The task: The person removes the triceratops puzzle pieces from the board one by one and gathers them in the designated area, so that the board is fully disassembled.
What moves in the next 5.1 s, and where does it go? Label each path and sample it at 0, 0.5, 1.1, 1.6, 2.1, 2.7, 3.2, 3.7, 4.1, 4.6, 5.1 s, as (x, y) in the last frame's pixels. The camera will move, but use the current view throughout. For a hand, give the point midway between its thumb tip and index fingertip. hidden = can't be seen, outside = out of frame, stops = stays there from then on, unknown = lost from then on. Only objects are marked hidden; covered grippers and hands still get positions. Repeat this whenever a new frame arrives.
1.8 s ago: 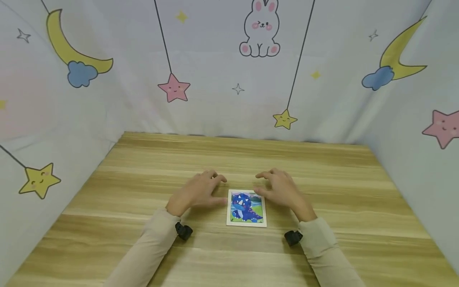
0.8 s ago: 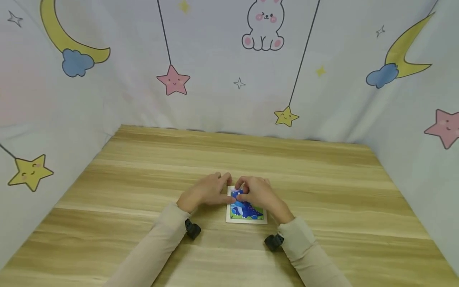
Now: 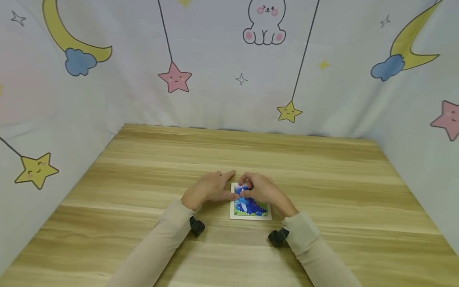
pink and blue corner puzzle piece: (240, 191) (240, 189) (242, 186) (268, 184) (275, 183) stops
right hand: (236, 189) (237, 188) (237, 183) (261, 177) (268, 178) (261, 175) (246, 186) (242, 191) stops

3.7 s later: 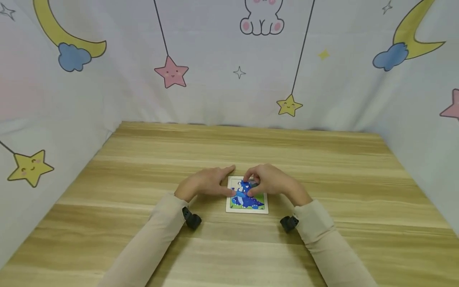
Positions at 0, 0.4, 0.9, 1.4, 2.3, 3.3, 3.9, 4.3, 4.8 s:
blue dinosaur frill puzzle piece: (246, 185) (246, 185) (246, 184) (248, 184) (249, 183) (289, 179) (293, 180) stops
right hand: (241, 188) (242, 188) (241, 186) (242, 186) (248, 183) (286, 174) (290, 174) (278, 173) (254, 185)

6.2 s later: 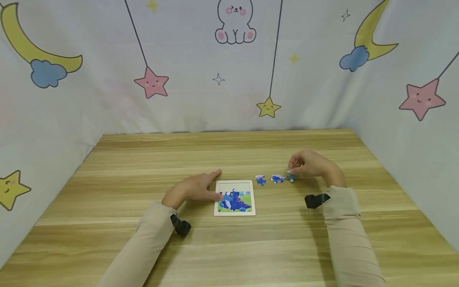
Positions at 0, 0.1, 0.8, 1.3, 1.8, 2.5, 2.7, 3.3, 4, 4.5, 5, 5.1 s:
light blue dinosaur snout puzzle piece: (227, 198) (227, 198) (227, 198) (227, 198) (227, 198) (225, 199) (225, 198) (228, 193) (265, 190) (265, 196) stops
right hand: (286, 171) (287, 172) (288, 174) (279, 166) (228, 186) (222, 200) (222, 198) (225, 189) (262, 186) (263, 191) (262, 192) (259, 191)

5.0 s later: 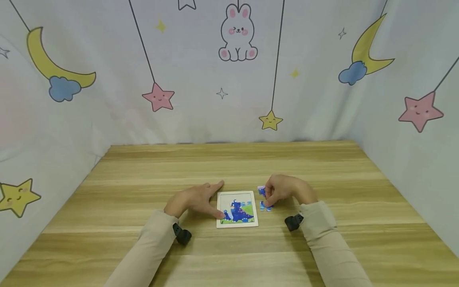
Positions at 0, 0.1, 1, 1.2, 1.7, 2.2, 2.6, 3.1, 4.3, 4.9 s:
dark blue dinosaur body puzzle piece: (237, 207) (237, 207) (237, 207) (237, 207) (238, 206) (246, 200) (268, 199) (283, 204) stops
right hand: (264, 202) (261, 201) (232, 206) (232, 206) (233, 201) (243, 190) (263, 188) (279, 194) (251, 200) (243, 207)

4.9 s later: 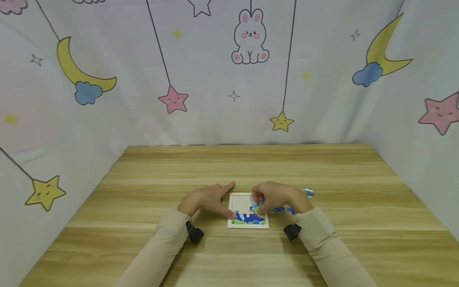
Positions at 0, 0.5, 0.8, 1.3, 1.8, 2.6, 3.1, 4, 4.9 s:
green and light blue puzzle piece: (256, 208) (262, 198) (277, 194) (306, 199) (309, 205) stops
green and blue dinosaur foot corner puzzle piece: (237, 219) (237, 219) (237, 219) (237, 219) (237, 219) (237, 219) (237, 219) (237, 215) (277, 215)
right hand: (254, 207) (258, 195) (272, 191) (299, 195) (303, 202) (285, 183) (248, 197) (232, 207) (272, 208)

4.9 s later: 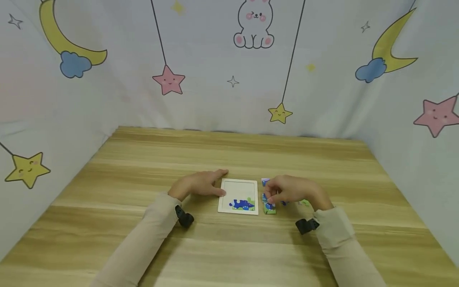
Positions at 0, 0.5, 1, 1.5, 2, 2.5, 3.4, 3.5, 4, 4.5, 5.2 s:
green and blue dinosaur foot corner puzzle piece: (269, 207) (271, 217) stops
dark blue dinosaur legs puzzle piece: (239, 205) (239, 205) (239, 205) (239, 205) (241, 205) (258, 202) (290, 216) stops
green and blue dinosaur tail corner puzzle piece: (250, 206) (250, 206) (250, 206) (250, 206) (250, 206) (250, 206) (250, 206) (250, 206) (250, 206) (250, 207) (262, 203)
right hand: (265, 201) (266, 208) (251, 203) (237, 205) (239, 200) (255, 197) (289, 209) (289, 209) (272, 205) (246, 206) (259, 195)

